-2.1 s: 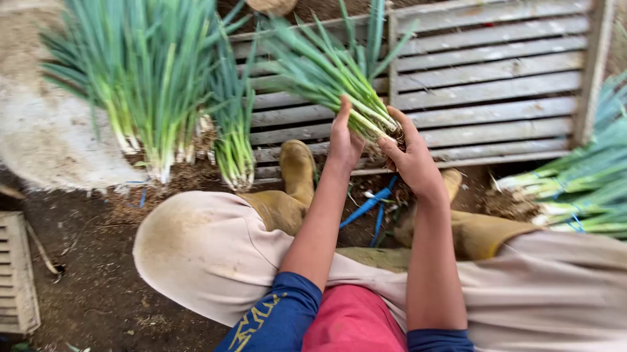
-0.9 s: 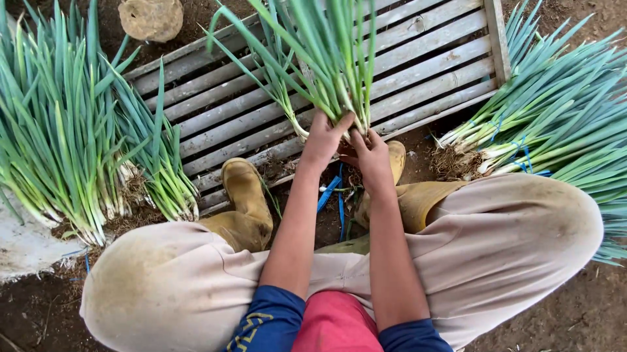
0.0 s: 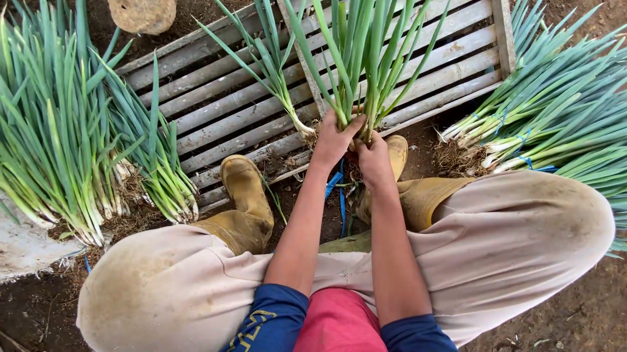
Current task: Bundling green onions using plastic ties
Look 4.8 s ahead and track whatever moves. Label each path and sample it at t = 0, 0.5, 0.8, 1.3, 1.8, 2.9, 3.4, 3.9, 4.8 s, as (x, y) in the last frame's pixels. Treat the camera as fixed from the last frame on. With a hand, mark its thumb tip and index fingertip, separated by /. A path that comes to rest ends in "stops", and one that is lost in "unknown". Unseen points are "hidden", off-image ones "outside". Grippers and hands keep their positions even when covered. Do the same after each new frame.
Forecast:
bunch of green onions: (361, 68) (305, 69) (299, 74) (301, 79) (287, 80) (283, 90) (272, 93) (273, 86) (215, 58)
left hand: (370, 119)/(359, 98) (326, 111)/(309, 93) (320, 109)/(297, 90) (321, 114)/(305, 95) (308, 109)/(303, 91) (314, 115)/(306, 102) (301, 118)/(295, 102) (307, 117)/(298, 99) (244, 91)/(208, 67)
right hand: (356, 136)/(353, 135) (351, 146)/(349, 128) (345, 142)/(344, 128) (332, 134)/(338, 123) (339, 141)/(341, 137) (334, 146)/(334, 144) (337, 148)/(330, 140) (329, 146)/(329, 142) (328, 145)/(323, 155)

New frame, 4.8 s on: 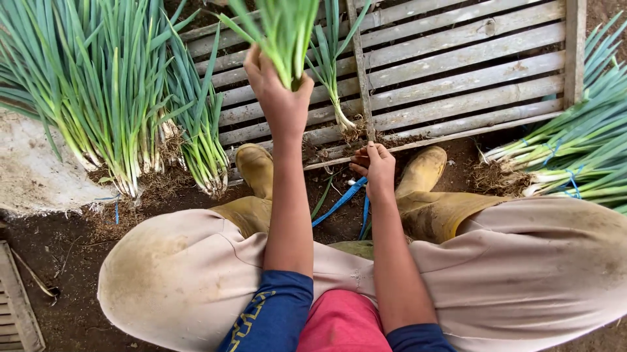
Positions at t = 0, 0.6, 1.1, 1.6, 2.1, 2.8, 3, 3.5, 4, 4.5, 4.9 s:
bunch of green onions: (286, 34) (336, 46) (334, 50) (327, 54) (326, 42) (331, 60) (339, 88) (349, 59) stops
thin blue plastic tie: (365, 213) (365, 213) (365, 213) (365, 213) (365, 213) (365, 213) (365, 213) (366, 210) (366, 206) (395, 155) (449, 124)
wide blue plastic tie: (343, 199) (343, 199) (343, 199) (343, 199) (343, 199) (343, 199) (343, 199) (364, 179) (357, 185) (372, 192) (372, 192)
left hand: (303, 72)/(276, 42) (357, 96)/(330, 78) (330, 78)/(325, 81) (331, 100)/(328, 104) (342, 91)/(329, 93) (350, 100)/(326, 96) (346, 105)/(327, 98) (361, 173)/(357, 176) (353, 197)/(348, 188) (376, 142)/(375, 141) (453, 135)/(453, 117)
right hand: (370, 143)/(363, 152) (371, 137)/(374, 131) (350, 116)/(367, 95) (340, 127)/(352, 109) (341, 128)/(350, 108) (341, 137)/(359, 105) (356, 160)/(354, 149) (354, 190)/(358, 195) (373, 164)/(380, 163) (403, 139)/(402, 138) (454, 120)/(459, 120)

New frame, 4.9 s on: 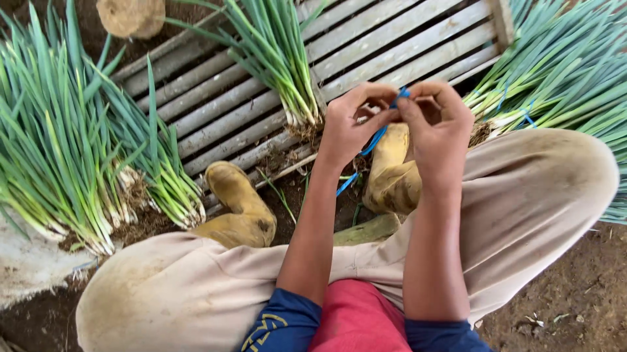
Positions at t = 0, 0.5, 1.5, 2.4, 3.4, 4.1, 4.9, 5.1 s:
thin blue plastic tie: (397, 101) (430, 125) (432, 132) (433, 132) (442, 130) stops
left hand: (401, 112)/(396, 94) (425, 127)/(425, 115) (428, 128)/(432, 126) (426, 130)/(429, 128) (437, 131)/(437, 131) (438, 135)/(437, 132) (441, 135)/(441, 133) (443, 141)/(440, 129)
right hand: (398, 97)/(403, 95) (430, 125)/(439, 125) (435, 125)/(441, 128) (441, 127)/(455, 126) (432, 131)/(449, 131) (437, 133)/(448, 135) (442, 131)/(447, 136) (442, 128)/(447, 135)

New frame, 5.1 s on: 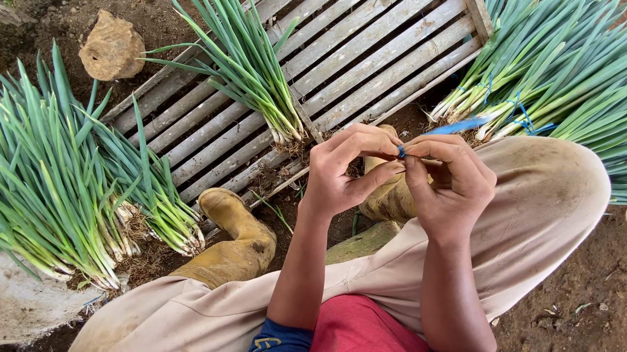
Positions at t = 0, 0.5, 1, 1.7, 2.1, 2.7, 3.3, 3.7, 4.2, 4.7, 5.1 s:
thin blue plastic tie: (402, 151) (398, 151) (398, 151) (399, 149) (402, 151) (403, 156) (404, 163) (403, 161) (403, 162) (406, 164) (407, 167)
right hand: (407, 145)/(413, 152) (405, 144)/(409, 151) (407, 147)/(412, 154) (403, 150)/(411, 153) (404, 151)/(414, 154) (400, 160)/(413, 156) (413, 162)/(414, 163) (411, 160)/(414, 162) (407, 165)/(414, 162) (413, 160)/(415, 163) (416, 162)/(416, 166)

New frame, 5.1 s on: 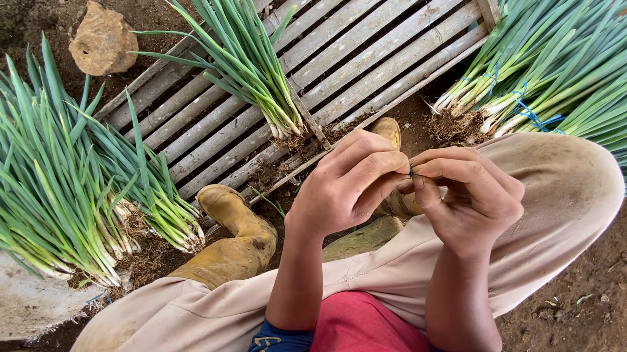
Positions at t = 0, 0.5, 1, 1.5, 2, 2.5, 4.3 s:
thin blue plastic tie: (410, 171) (413, 171) (409, 164) (407, 158) (402, 153) (400, 147) hidden
left hand: (404, 177)/(406, 166) (403, 175)/(408, 167) (402, 165)/(405, 159) (402, 158)/(401, 159) (393, 151)/(394, 148) (347, 125)/(348, 118) (309, 203)/(310, 201)
right hand: (420, 166)/(419, 170) (419, 168)/(421, 172) (417, 156)/(418, 168) (414, 153)/(416, 162) (420, 148)/(418, 145) (443, 125)/(437, 126) unknown

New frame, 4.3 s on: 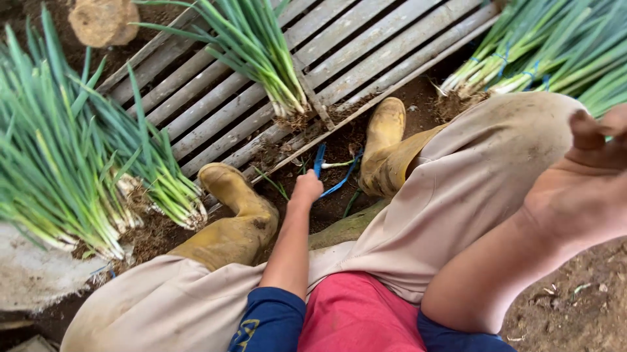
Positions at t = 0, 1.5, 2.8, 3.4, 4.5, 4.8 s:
bunch of green onions: (266, 59) (266, 59) (266, 59) (266, 59) (269, 67) (276, 72)
thin blue plastic tie: hidden (285, 122) (287, 85) (287, 85) (271, 90) (278, 100)
wide blue plastic tie: (319, 159) (324, 173) stops
left hand: (313, 182)/(314, 181) (266, 113)/(272, 121) (261, 85)/(264, 91) (264, 84)/(270, 89) (285, 99)/(287, 97) (301, 111)/(303, 111)

